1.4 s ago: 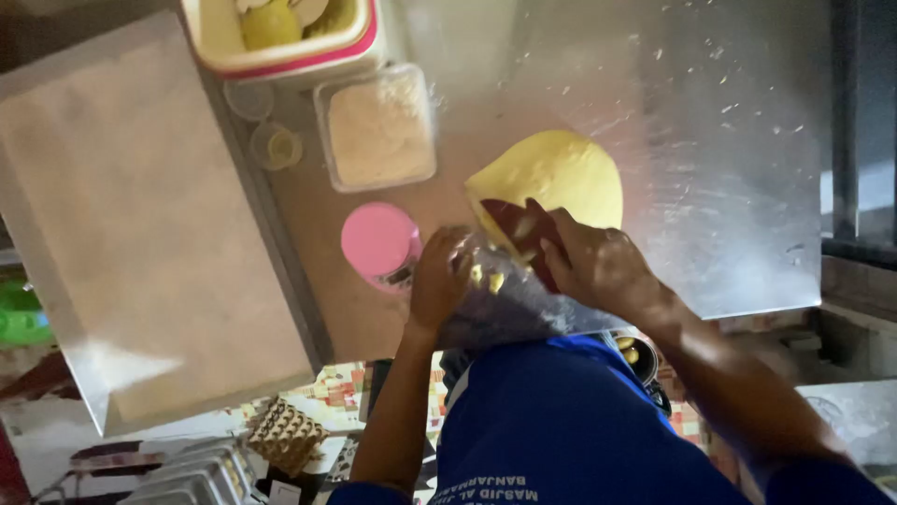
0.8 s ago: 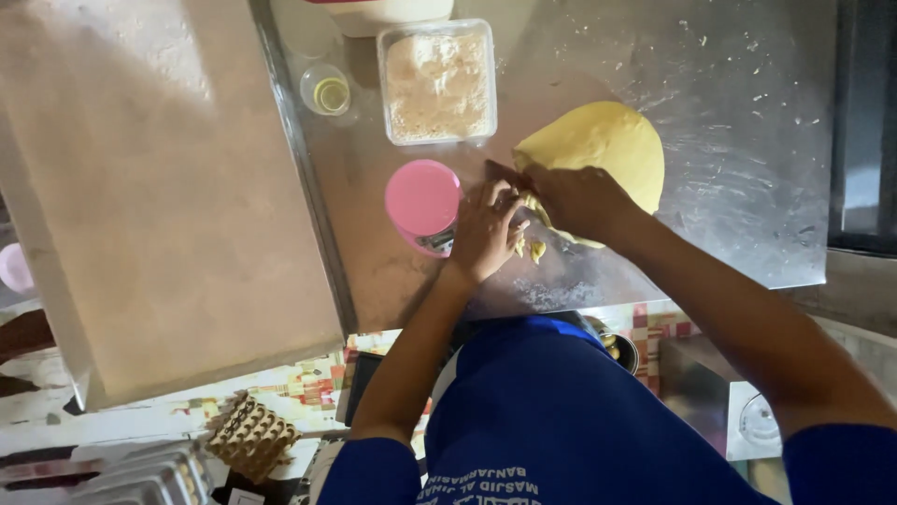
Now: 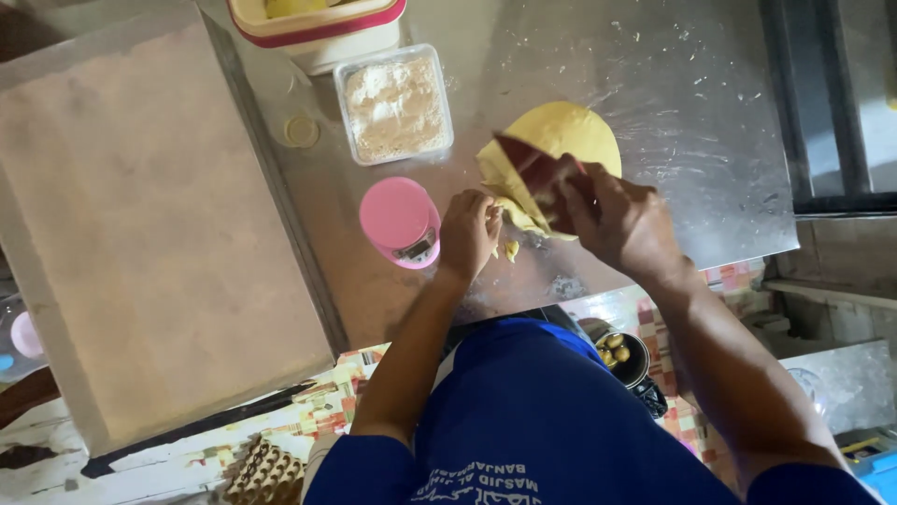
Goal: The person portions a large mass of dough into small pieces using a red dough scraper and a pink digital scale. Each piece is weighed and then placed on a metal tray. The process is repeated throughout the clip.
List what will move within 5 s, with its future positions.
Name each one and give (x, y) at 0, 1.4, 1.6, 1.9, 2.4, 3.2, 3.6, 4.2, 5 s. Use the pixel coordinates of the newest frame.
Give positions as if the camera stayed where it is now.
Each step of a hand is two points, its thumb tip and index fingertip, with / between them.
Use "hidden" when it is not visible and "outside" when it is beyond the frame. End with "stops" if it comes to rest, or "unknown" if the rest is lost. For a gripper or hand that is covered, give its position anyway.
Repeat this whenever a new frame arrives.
red dough scraper: (540, 180) (566, 245) (538, 243) (488, 234) (395, 214) (523, 226) (537, 268) (460, 265) (402, 231)
small yellow dough piece: (507, 209) (390, 210) stops
left hand: (497, 214)/(491, 206) (384, 244)/(338, 207) (345, 246)/(326, 233) (352, 261)/(343, 248) (392, 259)/(381, 251) (478, 266)/(480, 263) (479, 261)/(473, 244) (393, 247)/(380, 241) (354, 238)/(330, 222)
right hand: (563, 193)/(576, 176) (587, 245)/(603, 239) (558, 245)/(576, 230) (519, 233)/(511, 217) (413, 202)/(420, 201) (548, 224)/(560, 218) (556, 264)/(567, 241) (467, 264)/(484, 244) (412, 228)/(428, 208)

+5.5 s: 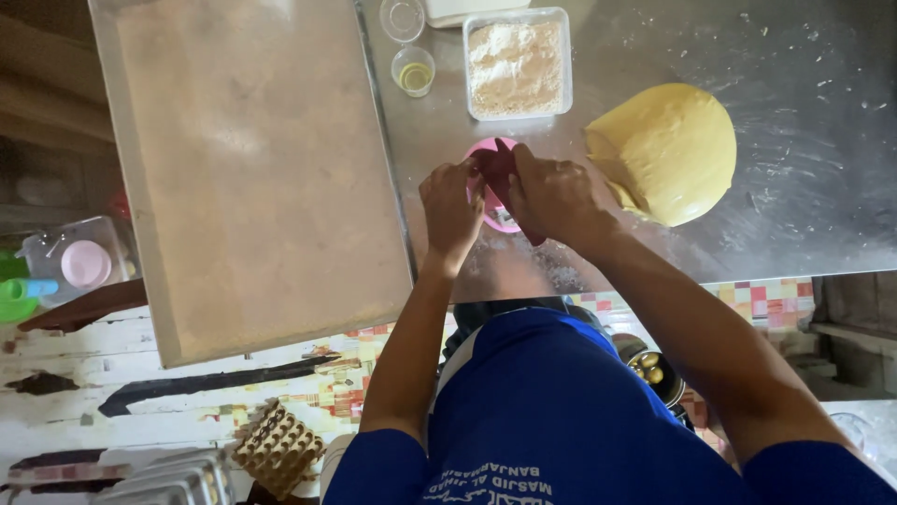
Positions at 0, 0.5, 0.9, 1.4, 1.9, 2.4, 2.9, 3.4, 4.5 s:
red dough scraper: (502, 177) (623, 224) (651, 249) (640, 244) (672, 224) (787, 219) (733, 145) (628, 125) (618, 135)
small yellow dough piece: (494, 171) (494, 171) (494, 171) (494, 171) (555, 119) outside hidden hidden hidden
left hand: (486, 180)/(477, 161) (547, 228)/(567, 227) (594, 260)/(586, 235) (544, 204)/(532, 176) (565, 126)/(563, 99) outside (636, 93)/(625, 81) (619, 141)/(619, 108) (587, 155)/(590, 139)
right hand: (508, 177)/(523, 173) (649, 219)/(666, 202) (676, 248)/(690, 238) (666, 243)/(680, 224) (691, 226)/(713, 216) (800, 223)/(820, 211) (748, 149)/(766, 138) (641, 121)/(654, 107) (631, 127)/(647, 111)

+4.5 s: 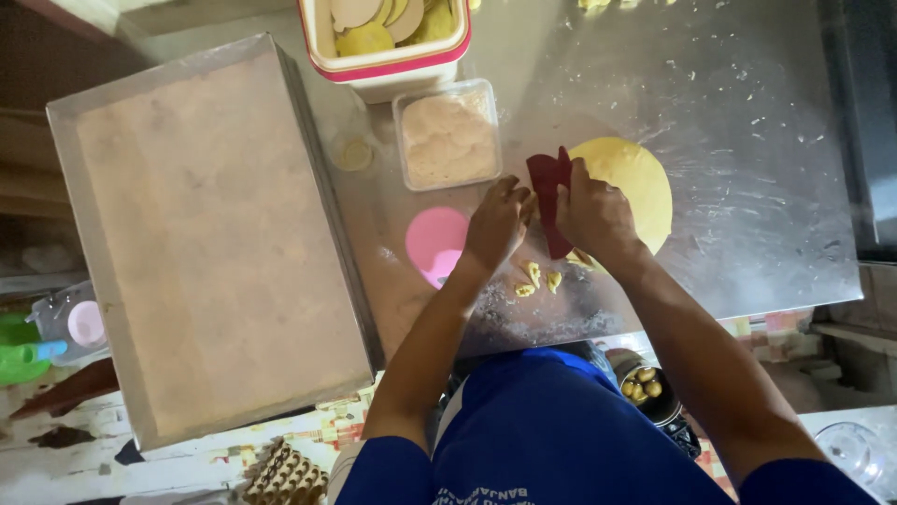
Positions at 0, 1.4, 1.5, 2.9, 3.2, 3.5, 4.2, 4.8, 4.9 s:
red dough scraper: (549, 199) (548, 277) (542, 278) (727, 285) (722, 252) (619, 202) (529, 165) (560, 168) (553, 177)
small yellow dough piece: (531, 201) (431, 251) (431, 251) outside outside hidden hidden hidden hidden
left hand: (530, 212)/(530, 197) (402, 290)/(395, 282) (403, 293)/(396, 284) (557, 0)/outside (575, 14)/(566, 0) (546, 196)/(539, 191) (533, 199)/(529, 175) (533, 212)/(522, 186) (531, 212)/(525, 186)
right hand: (561, 191)/(575, 174) (560, 281)/(585, 282) (556, 281)/(579, 280) (754, 297)/(768, 300) (750, 263)/(761, 266) (629, 193)/(653, 192) (540, 171)/(547, 153) (568, 161)/(590, 146) (558, 171)/(579, 156)

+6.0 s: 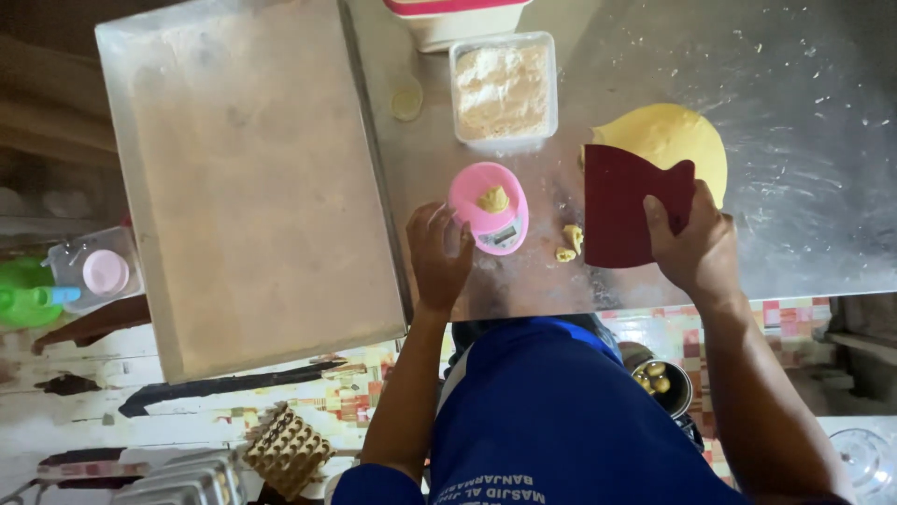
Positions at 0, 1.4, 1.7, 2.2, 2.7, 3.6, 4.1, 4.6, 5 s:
red dough scraper: (631, 205) (491, 211) (550, 215) (619, 246) (617, 234) (800, 219) (715, 183) (614, 161) (594, 128)
small yellow dough piece: (492, 199) (492, 199) (492, 199) (492, 199) (497, 198) outside outside hidden hidden
left hand: (464, 225)/(450, 211) (474, 214)/(475, 205) (480, 230)/(480, 223) (575, 277)/(569, 251) (494, 201)/(497, 194) outside (625, 110)/(615, 108) (582, 201)/(594, 146) (574, 165)/(578, 158)
right hand: (654, 203)/(675, 200) (498, 207)/(514, 193) (559, 207)/(586, 188) (643, 241)/(663, 244) (640, 226)/(660, 222) (835, 222)/(847, 232) (731, 182)/(750, 179) (629, 162)/(642, 141) (604, 124)/(624, 97)

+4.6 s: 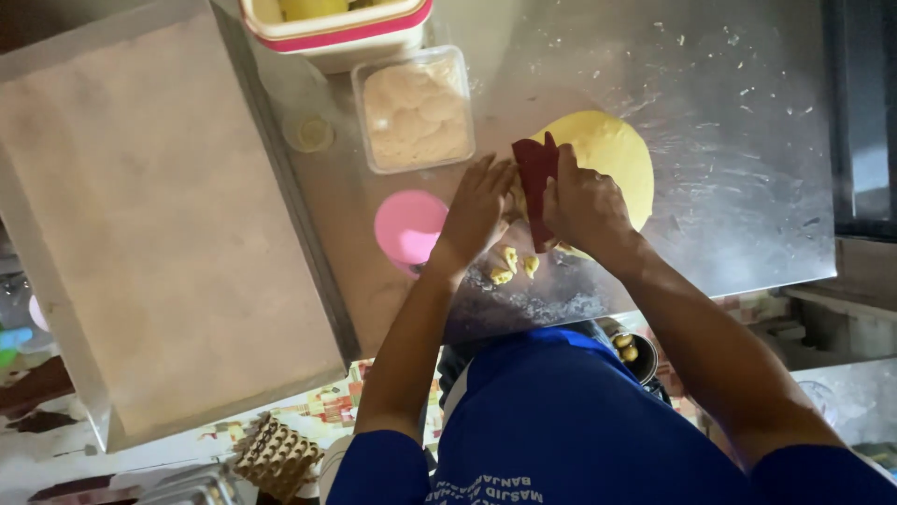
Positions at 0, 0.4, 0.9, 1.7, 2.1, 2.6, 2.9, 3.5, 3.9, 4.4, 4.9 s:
red dough scraper: (535, 187) (513, 151) (584, 214) (540, 289) (528, 298) (522, 284) (539, 291) (540, 299) (535, 304) (427, 260) (422, 261)
small yellow dough piece: hidden (497, 180) (405, 244) (402, 241) (402, 241) (402, 241) (402, 241) (402, 241) (402, 241) (403, 229) (405, 228)
left hand: (514, 221)/(517, 168) (499, 189)/(501, 182) (405, 247)/(403, 237) (421, 309)/(421, 300) (500, 292)/(497, 272) (435, 273)/(430, 260) (425, 264)/(378, 227) (387, 283)/(382, 278) (420, 285)/(415, 278) (406, 255)/(399, 251) (386, 266)/(373, 260)
right hand: (550, 187)/(562, 163) (522, 147)/(540, 116) (603, 215)/(631, 208) (558, 292)/(575, 284) (534, 300)/(554, 288) (535, 285)/(555, 269) (547, 291)/(571, 282) (548, 299)/(571, 293) (544, 306)/(566, 294) (450, 274)/(454, 259) (437, 265)/(445, 241)

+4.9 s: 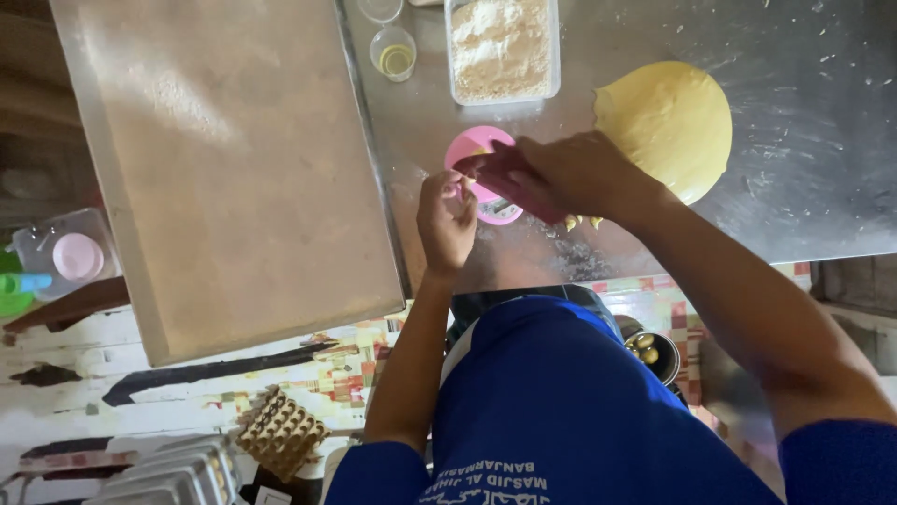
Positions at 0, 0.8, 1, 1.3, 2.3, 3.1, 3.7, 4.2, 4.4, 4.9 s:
red dough scraper: (507, 180) (645, 247) (647, 243) (646, 219) (783, 172) (594, 135) (663, 132) (590, 138) (599, 136) (673, 200)
small yellow dough piece: hidden hidden hidden hidden hidden hidden (596, 171) (581, 165) (581, 166) (490, 157)
left hand: (466, 187)/(458, 176) (590, 253)/(578, 229) (581, 235)/(575, 199) (497, 163)/(494, 149) outside (595, 180)/(591, 153) (591, 192)/(588, 155) (581, 190)/(580, 171) (576, 171)/(574, 160) (489, 163)/(489, 153)
right hand: (525, 183)/(533, 161) (665, 249)/(687, 235) (670, 243)/(688, 219) (668, 220)/(684, 188) (797, 177)/(827, 175) (623, 156)/(624, 148) (673, 135)/(696, 123) (596, 159)/(605, 151) (602, 127)/(624, 121) (700, 195)/(717, 200)

